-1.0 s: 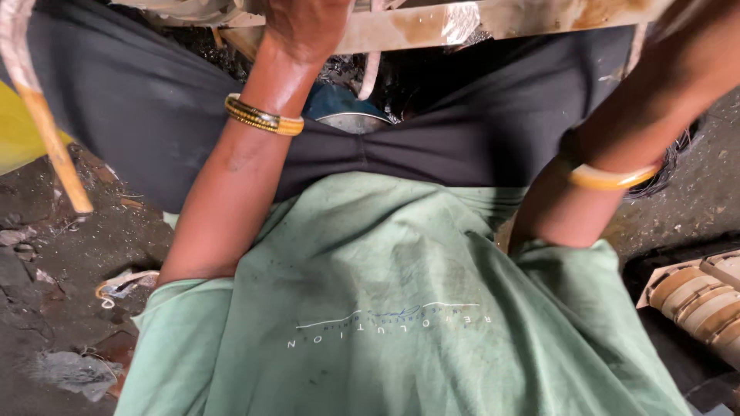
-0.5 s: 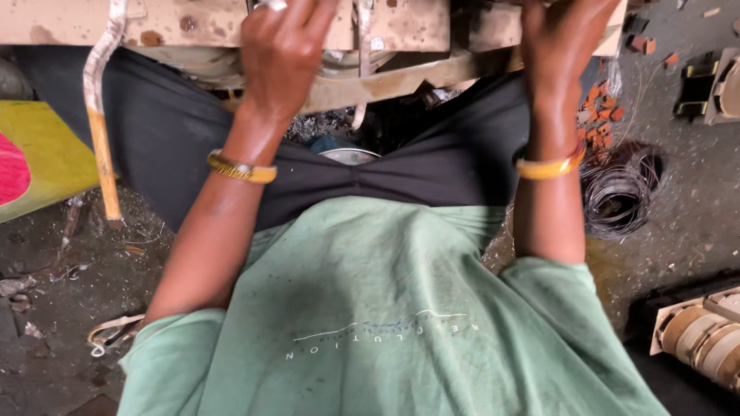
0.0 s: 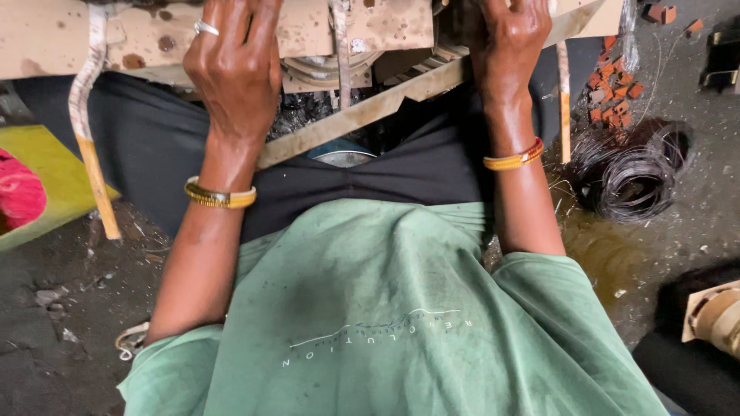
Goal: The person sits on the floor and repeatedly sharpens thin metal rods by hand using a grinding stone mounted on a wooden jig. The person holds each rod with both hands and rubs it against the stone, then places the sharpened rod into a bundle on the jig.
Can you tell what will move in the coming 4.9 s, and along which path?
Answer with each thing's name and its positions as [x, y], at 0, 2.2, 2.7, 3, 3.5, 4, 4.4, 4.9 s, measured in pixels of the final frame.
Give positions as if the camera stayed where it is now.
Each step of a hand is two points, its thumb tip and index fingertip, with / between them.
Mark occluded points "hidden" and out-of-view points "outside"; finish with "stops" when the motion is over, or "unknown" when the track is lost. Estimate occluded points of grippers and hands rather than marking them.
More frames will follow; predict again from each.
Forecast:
bunch of flat grey metal strips: [399, 99] hidden [531, 74] [598, 115] outside [388, 42] [380, 54] [365, 48]
left hand: [267, 36]/outside [287, 88]/[279, 51] [348, 74]/[357, 48] [412, 69]/[444, 53] [419, 38]/outside [333, 71]/[335, 21] [348, 90]/[346, 26] [352, 84]/[347, 31]

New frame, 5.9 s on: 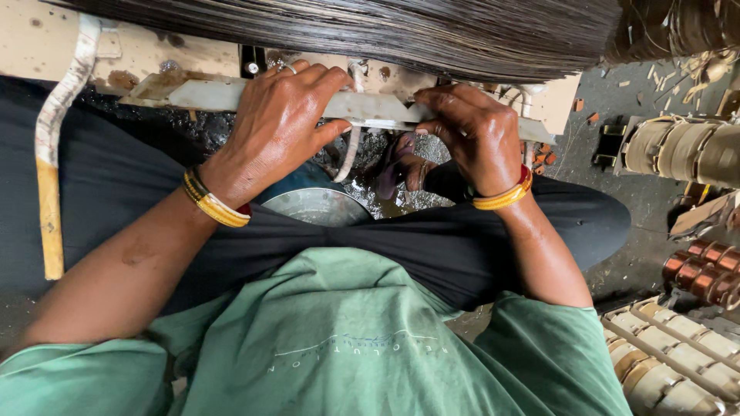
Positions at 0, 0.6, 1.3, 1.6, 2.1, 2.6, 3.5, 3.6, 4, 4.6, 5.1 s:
bunch of flat grey metal strips: [347, 107] [343, 108] [343, 108] [342, 110] [357, 104] [364, 115] [373, 122] [377, 124] [381, 134] [380, 123] [381, 111]
left hand: [346, 128]/[341, 87] [347, 124]/[345, 86] [333, 128]/[336, 91] [334, 136]/[340, 88] [345, 125]/[349, 81] [349, 135]/[358, 94] [369, 144]/[386, 94] [370, 145]/[386, 102] [366, 154]/[377, 116] [364, 144]/[373, 107] [371, 128]/[381, 90]
right hand: [419, 128]/[420, 98] [395, 135]/[394, 100] [392, 142]/[392, 102] [396, 143]/[396, 102] [412, 136]/[403, 86] [414, 145]/[404, 97] [402, 146]/[401, 101] [401, 146]/[401, 104] [399, 154]/[392, 116] [405, 145]/[401, 107] [398, 130]/[392, 99]

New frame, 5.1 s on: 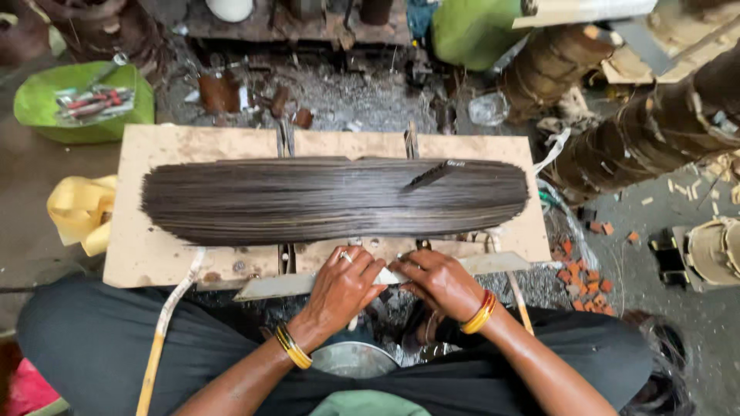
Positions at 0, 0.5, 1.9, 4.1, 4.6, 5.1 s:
bunch of flat grey metal strips: [387, 275] [414, 281] [354, 257] [358, 273] [343, 275] [372, 247]
left hand: [383, 289]/[384, 261] [403, 293]/[411, 271] [160, 267]/[153, 260] unknown
right hand: [403, 287]/[393, 265] [434, 298]/[430, 268] [375, 269]/[363, 248] [371, 278]/[361, 265] [357, 280]/[347, 266] [371, 254]/[345, 239]

